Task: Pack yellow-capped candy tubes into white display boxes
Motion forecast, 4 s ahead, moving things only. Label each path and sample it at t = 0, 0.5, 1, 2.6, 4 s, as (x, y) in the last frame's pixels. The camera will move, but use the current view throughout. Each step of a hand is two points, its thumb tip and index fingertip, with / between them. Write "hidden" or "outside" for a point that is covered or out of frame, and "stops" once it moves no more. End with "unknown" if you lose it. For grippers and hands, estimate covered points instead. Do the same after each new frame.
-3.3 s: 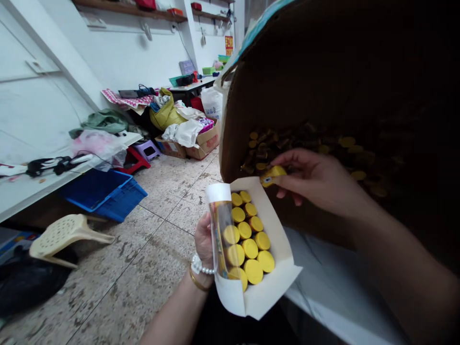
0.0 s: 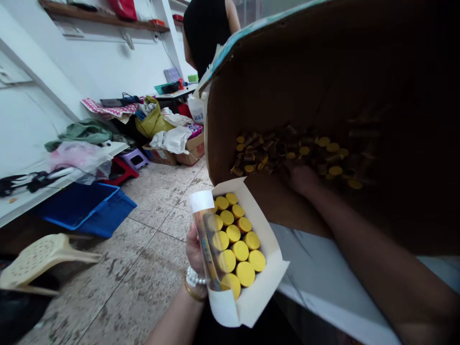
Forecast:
yellow-capped candy tube: hidden (278, 185) (263, 256) (270, 253) (269, 255)
right hand: (280, 172)/(281, 167) (276, 192)/(268, 183) (264, 263)/(259, 241) (330, 185)/(342, 188) (307, 178)/(314, 170)

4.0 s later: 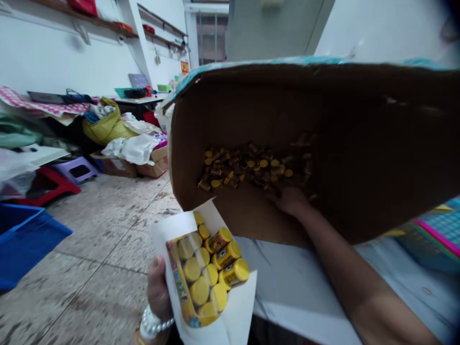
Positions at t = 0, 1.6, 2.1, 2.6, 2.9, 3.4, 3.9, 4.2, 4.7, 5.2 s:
white display box: (205, 278) hidden (193, 278) (188, 283) (188, 286) (188, 278) (177, 289) (178, 313) (182, 321) (175, 311)
yellow-capped candy tube: (234, 274) hidden (219, 289) (219, 290) (215, 296) (216, 291) (209, 283) (209, 305) (213, 311) (210, 299)
yellow-capped candy tube: (227, 255) hidden (213, 269) (215, 268) (211, 273) (209, 271) (201, 266) (201, 283) (203, 291) (200, 282)
yellow-capped candy tube: (219, 240) hidden (207, 253) (210, 250) (206, 255) (202, 256) (194, 251) (193, 266) (194, 272) (192, 265)
yellow-capped candy tube: hidden (249, 226) (202, 238) (206, 234) (201, 239) (194, 239) (187, 238) (186, 250) (187, 256) (184, 249)
yellow-capped candy tube: hidden (325, 273) (325, 273) (307, 268) (279, 261) (188, 228) (178, 226) (179, 237) (181, 236) (175, 233)
right hand: (268, 191)/(273, 185) (251, 227)/(250, 219) (209, 235)/(206, 227) (313, 278)/(297, 259) (280, 264)/(274, 241) (195, 236)/(192, 221) (227, 241)/(219, 235) (197, 251)/(209, 219) (192, 236)/(191, 237) (221, 253)/(215, 248)

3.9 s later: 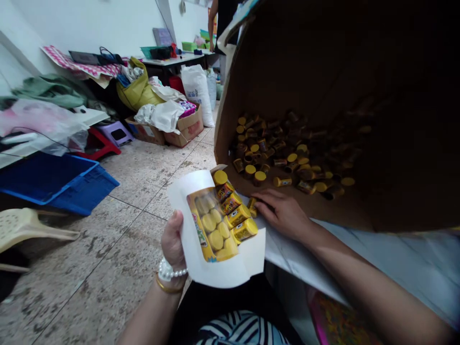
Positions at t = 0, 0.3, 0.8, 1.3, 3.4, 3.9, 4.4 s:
white display box: (217, 230) (221, 245) (222, 251) (217, 244) (196, 210) (199, 232) (205, 231)
yellow-capped candy tube: (244, 230) (246, 245) (248, 250) (246, 242) hidden (226, 227) (234, 227)
yellow-capped candy tube: (237, 217) (239, 228) (239, 235) (237, 228) hidden (218, 213) (227, 212)
yellow-capped candy tube: (231, 204) (231, 215) (231, 220) (230, 214) hidden (210, 200) (217, 201)
yellow-capped candy tube: (224, 193) (225, 202) (225, 206) (223, 200) hidden (202, 188) (209, 189)
yellow-capped candy tube: (220, 179) (221, 188) (220, 189) (218, 184) hidden (191, 176) (200, 176)
yellow-capped candy tube: (253, 206) (253, 206) (252, 207) (252, 208) hidden (245, 211) (244, 224)
left hand: (181, 208)/(198, 193) (180, 222)/(198, 216) (181, 229)/(200, 216) (177, 225)/(192, 203) (160, 203)/(181, 184) (163, 236)/(184, 201) unknown
right hand: (257, 203)/(249, 197) (235, 204)/(245, 179) (227, 192)/(226, 193) (250, 212)/(244, 208) unknown

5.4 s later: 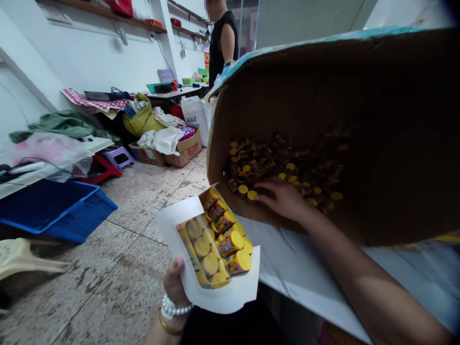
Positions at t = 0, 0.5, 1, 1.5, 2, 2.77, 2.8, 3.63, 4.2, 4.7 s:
white display box: (212, 251) (219, 255) (214, 258) (219, 266) (217, 256) (223, 280) (224, 280) (203, 261) (197, 266) (188, 291)
yellow-capped candy tube: (244, 247) (246, 250) (248, 253) (250, 262) (249, 262) (257, 271) (258, 273) hidden hidden (222, 292)
yellow-capped candy tube: (236, 230) (238, 233) (240, 236) (241, 240) (242, 244) hidden hidden hidden (227, 240) (219, 267)
yellow-capped candy tube: (224, 222) (227, 223) (230, 224) (232, 227) (234, 230) hidden hidden hidden (218, 226) (212, 248)
yellow-capped candy tube: (216, 210) (222, 211) (218, 215) hidden hidden hidden hidden hidden (210, 214) (206, 232)
yellow-capped candy tube: (238, 263) (244, 266) (241, 271) (240, 280) (239, 279) (248, 291) (249, 293) (229, 283) (226, 279) (204, 315)
yellow-capped candy tube: (229, 243) (237, 248) (233, 250) (235, 256) (234, 259) (243, 268) (244, 269) (222, 258) (218, 257) (202, 284)
yellow-capped candy tube: hidden (235, 222) (222, 236) (225, 240) (225, 243) (233, 249) (235, 251) (221, 241) (209, 242) (196, 263)
yellow-capped candy tube: hidden hidden hidden (231, 213) (220, 225) hidden hidden (214, 225) (200, 226) (190, 244)
yellow-capped candy tube: hidden hidden hidden hidden hidden (228, 213) (229, 214) (207, 211) (193, 210) (186, 227)
left hand: (180, 257)/(187, 227) (185, 259)/(198, 230) (177, 264)/(181, 249) (182, 265)/(197, 249) (182, 263)/(197, 243) (186, 277)/(193, 269) (187, 279)/(194, 269) (172, 263)/(185, 232) (162, 272)/(183, 239) (150, 286)/(155, 277)
right hand: (258, 194)/(256, 188) (236, 232)/(235, 217) (255, 195)/(249, 186) (235, 222)/(231, 212) (244, 198)/(239, 191) (227, 219)/(225, 208) (228, 218)/(225, 208) (222, 259)/(231, 244) (225, 285)/(227, 280) (295, 204)/(294, 198)

